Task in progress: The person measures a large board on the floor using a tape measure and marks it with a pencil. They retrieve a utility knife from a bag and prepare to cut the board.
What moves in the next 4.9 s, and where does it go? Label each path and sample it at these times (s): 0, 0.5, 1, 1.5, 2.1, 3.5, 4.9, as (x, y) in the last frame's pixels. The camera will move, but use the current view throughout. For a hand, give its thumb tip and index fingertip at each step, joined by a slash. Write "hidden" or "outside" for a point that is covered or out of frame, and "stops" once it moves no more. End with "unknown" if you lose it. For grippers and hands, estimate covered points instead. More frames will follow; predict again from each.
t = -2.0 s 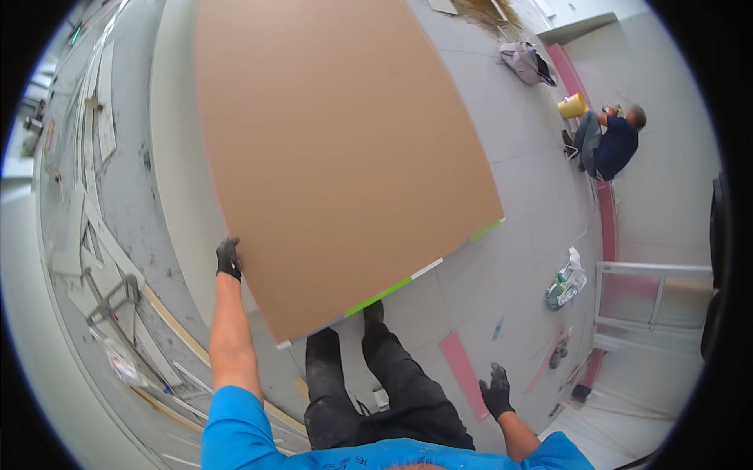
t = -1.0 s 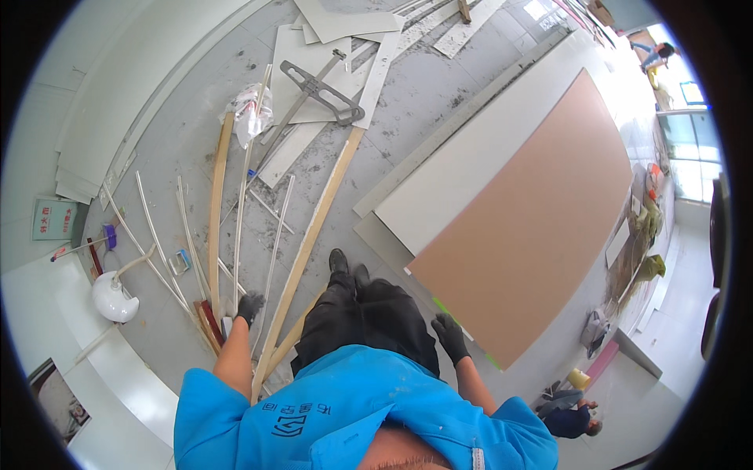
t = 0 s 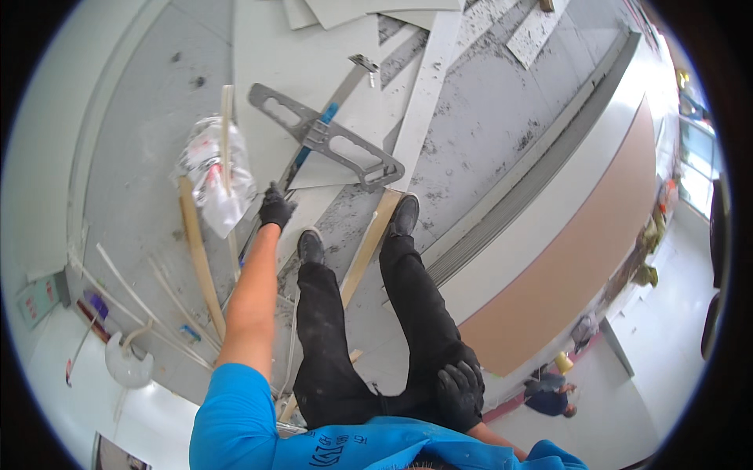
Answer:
metal T-shaped board cutter with gray handle: (315, 134) (317, 125) (331, 175) (511, 403) outside (516, 453) (539, 373)
left hand: (294, 203)/(268, 180) (281, 182)/(275, 171) (255, 226)/(244, 198) (237, 316)/(253, 285) (407, 376)/(475, 372) (524, 414)/(531, 409) (496, 357)/(500, 353)
right hand: (441, 384)/(441, 376) (436, 386)/(434, 376) (409, 364)/(410, 356) (370, 315)/(444, 300) (428, 387)/(403, 372) (485, 432)/(474, 430) (466, 448)/(469, 443)

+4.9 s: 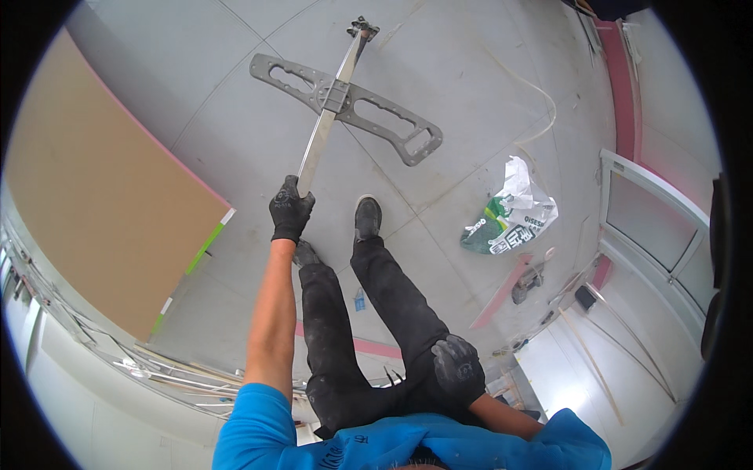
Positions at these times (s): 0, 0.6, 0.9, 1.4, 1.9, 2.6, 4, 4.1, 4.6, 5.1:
metal T-shaped board cutter with gray handle: (335, 96) (324, 109) (323, 116) stops
left hand: (306, 193)/(295, 184) (300, 191)/(290, 175) (305, 234)/(292, 215) (287, 358)/(279, 341) (256, 386)/(246, 368) (227, 406)/(223, 396) (197, 408)/(194, 393) (204, 401)/(202, 385) (236, 390)/(239, 373) (246, 393)/(258, 384)
right hand: (438, 363)/(437, 351) (444, 364)/(443, 354) (446, 342)/(445, 332) (435, 359)/(438, 353) (397, 388)/(394, 376) (301, 375)/(299, 365) (213, 387)/(210, 374) (220, 391)/(216, 378) (228, 402)/(226, 389) (227, 417)/(227, 401)

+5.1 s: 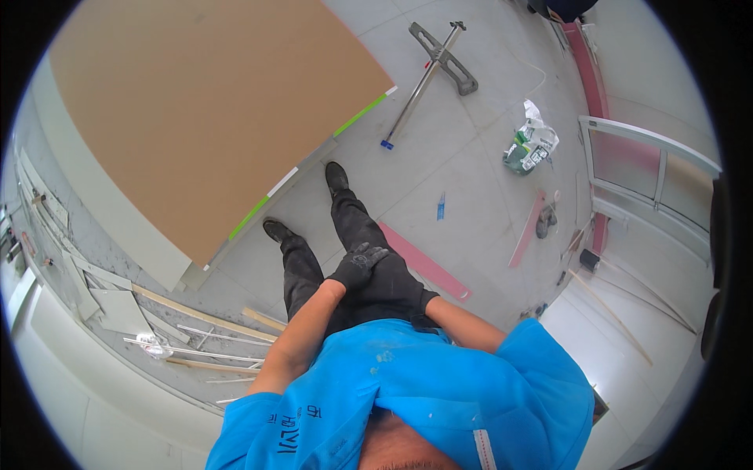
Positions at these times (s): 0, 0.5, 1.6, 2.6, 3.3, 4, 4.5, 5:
yellow tape measure: hidden hidden (358, 243) (278, 301) (270, 345) stops
left hand: (371, 267)/(386, 252) (375, 288)/(386, 279) (372, 242)/(376, 216) (294, 281)/(293, 279) (269, 323)/(276, 331) (268, 317)/(274, 326) stops
right hand: (359, 286)/(359, 265) (416, 311)/(405, 296) (375, 245)/(364, 223) (423, 193)/(415, 196) (386, 260)/(391, 247) (389, 270)/(397, 264) (344, 232)/(340, 216) unknown

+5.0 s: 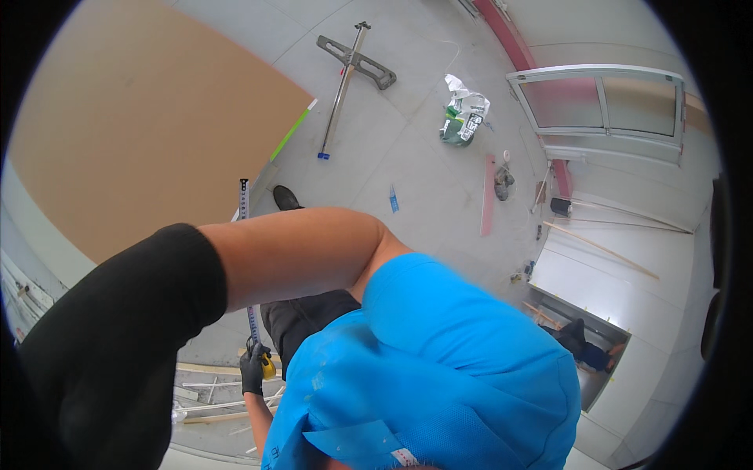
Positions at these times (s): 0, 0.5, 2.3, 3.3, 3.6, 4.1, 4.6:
yellow tape measure: (267, 367) (266, 366) (259, 362) (222, 358) (226, 347) (230, 357) (227, 356)
left hand: (258, 344)/(266, 351) (255, 345)/(264, 352) (248, 344)/(258, 348) (214, 336)/(222, 342) (216, 325)/(225, 331) (219, 334)/(228, 338) (216, 334)/(225, 338)

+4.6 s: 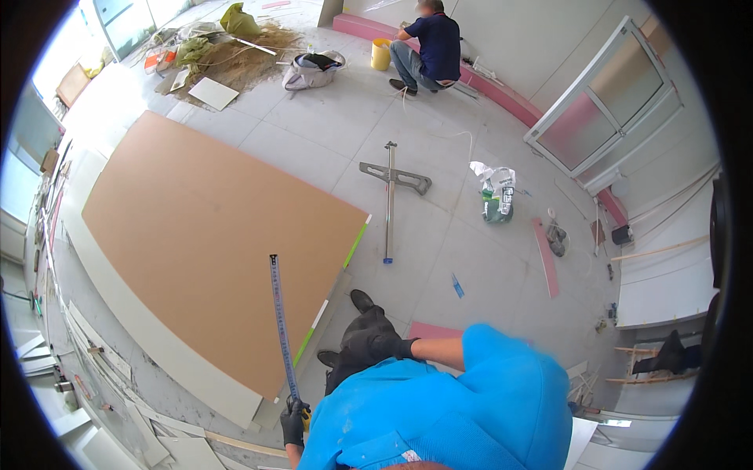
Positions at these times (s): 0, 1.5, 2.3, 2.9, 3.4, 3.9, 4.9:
yellow tape measure: (306, 419) (348, 441) (336, 434) (329, 432) (325, 426) (315, 387) (338, 205)
left hand: (297, 399)/(306, 405) (339, 422)/(344, 425) (330, 421)/(337, 428) (323, 418)/(331, 425) (322, 407)/(329, 414) (315, 366)/(319, 374) (329, 186)/(335, 195)
right hand: (372, 354)/(373, 350) (383, 364)/(384, 360) (367, 358)/(373, 353) (364, 364)/(369, 357) (374, 356)/(378, 348) (398, 339)/(399, 332) (433, 205)/(429, 204)

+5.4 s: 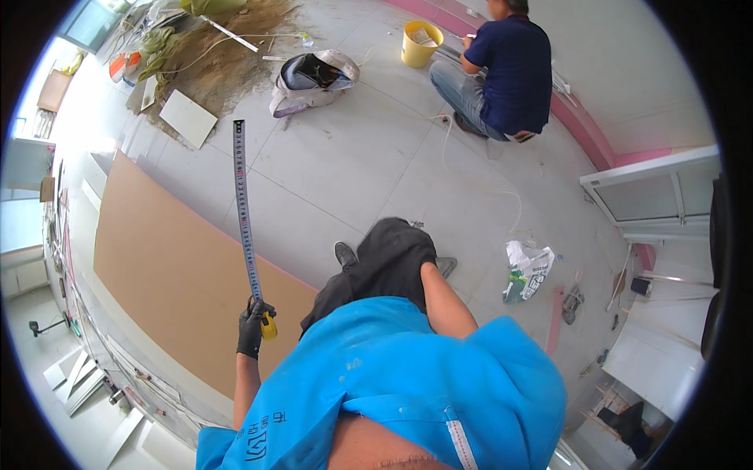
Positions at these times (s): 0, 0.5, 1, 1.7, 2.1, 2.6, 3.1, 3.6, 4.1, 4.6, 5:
yellow tape measure: (268, 325) (254, 264) (236, 167) (209, 125) (272, 134) (283, 121) (285, 96) (285, 90) (283, 94) stops
pale lilac tool bag: (313, 81) (313, 81) (313, 81) (313, 81) (313, 81) (313, 81) (317, 80) (319, 79) (319, 82) (323, 94) (323, 100)
left hand: (259, 300)/(268, 305) (247, 241)/(256, 250) (236, 150)/(242, 158) (211, 111)/(217, 120) (265, 124)/(277, 127) (275, 112)/(280, 116) (276, 89)/(283, 93) (277, 83)/(284, 86) (274, 86)/(280, 91) (271, 90)/(277, 96) (272, 90)/(277, 97)
right hand: (391, 260)/(391, 248) (362, 178)/(363, 174) (363, 148)/(366, 148) (360, 134)/(358, 145) (333, 108)/(341, 109) (321, 112)/(323, 113) (317, 97)/(319, 97) (347, 70)/(347, 70) (337, 82)/(339, 85) (343, 86)/(345, 88) (349, 91)/(350, 93)

